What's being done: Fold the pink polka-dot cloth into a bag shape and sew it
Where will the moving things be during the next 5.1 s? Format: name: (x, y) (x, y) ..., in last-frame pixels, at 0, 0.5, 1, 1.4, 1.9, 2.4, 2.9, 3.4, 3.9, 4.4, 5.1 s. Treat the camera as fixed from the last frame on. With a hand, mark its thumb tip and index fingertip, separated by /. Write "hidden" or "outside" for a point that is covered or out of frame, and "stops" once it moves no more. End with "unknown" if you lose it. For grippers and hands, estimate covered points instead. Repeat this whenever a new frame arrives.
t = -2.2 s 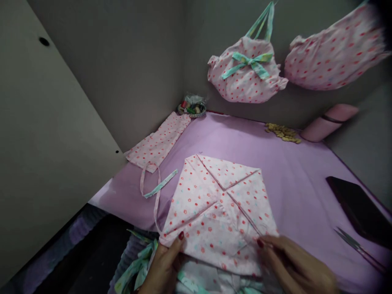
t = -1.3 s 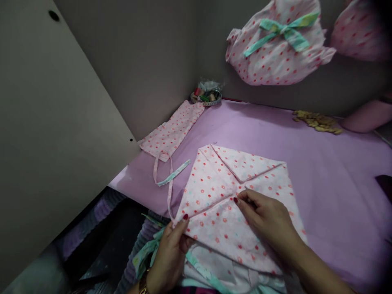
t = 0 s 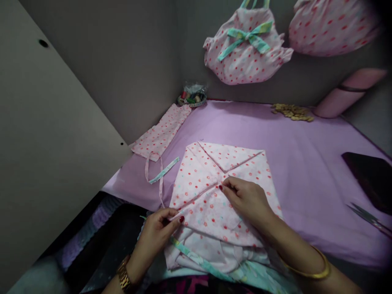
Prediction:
sewing needle with thread: (228, 176) (228, 176) (228, 175) (229, 175) (225, 179) (230, 177) (231, 228) (243, 222) (238, 232) (231, 239) (230, 237)
left hand: (183, 218)/(182, 222) (183, 220)/(184, 222) (182, 214)/(176, 213) (178, 220)/(177, 218) (207, 219)/(207, 216) (217, 223)/(216, 217) (220, 225)/(217, 220) (222, 228)/(214, 213) (225, 230)/(217, 212) stops
right hand: (225, 187)/(225, 192) (224, 187)/(225, 192) (225, 186)/(225, 191) (224, 187)/(225, 191) (223, 185)/(224, 189) (233, 181)/(230, 181) (238, 234)/(231, 225) (250, 232)/(244, 227) (248, 241)/(239, 240) (245, 249)/(231, 237) (246, 248)/(231, 238)

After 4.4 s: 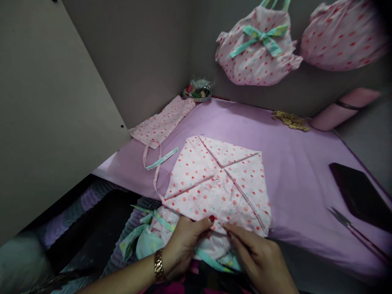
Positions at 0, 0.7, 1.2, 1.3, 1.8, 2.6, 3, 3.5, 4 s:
left hand: (215, 218)/(211, 204) (214, 218)/(210, 203) (215, 218)/(208, 198) (215, 218)/(208, 197) (216, 217)/(209, 194) (216, 216)/(212, 199) stops
right hand: (233, 238)/(221, 227) (234, 237)/(221, 227) (233, 236)/(219, 227) (232, 236)/(218, 228) (231, 234)/(217, 226) (228, 229)/(216, 226) stops

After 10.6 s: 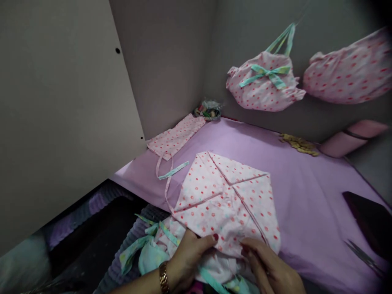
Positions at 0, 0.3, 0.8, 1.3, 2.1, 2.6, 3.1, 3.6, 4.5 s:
sewing needle with thread: (237, 243) (233, 240) (226, 243) (225, 244) (225, 245) (225, 244) (225, 244) stops
right hand: (249, 252)/(238, 245) (242, 250)/(233, 245) (236, 255)/(226, 250) (236, 254)/(226, 251) (236, 254)/(224, 252) (236, 253)/(226, 257) (235, 253)/(225, 255) (231, 249)/(220, 249) (228, 244)/(218, 243)

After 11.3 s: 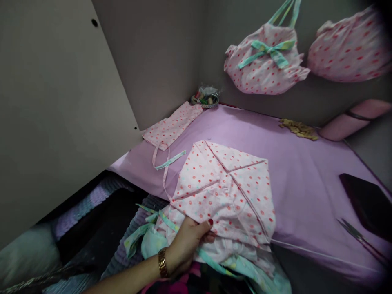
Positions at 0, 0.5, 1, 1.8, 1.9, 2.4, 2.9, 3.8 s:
sewing needle with thread: hidden hidden (261, 212) (218, 226) stops
left hand: (214, 221)/(214, 216) (215, 220)/(214, 216) (212, 215)/(213, 211) (212, 217)/(214, 214) (212, 216)/(214, 215) (213, 217)/(214, 217) (213, 217)/(214, 215) (214, 216)/(214, 208)

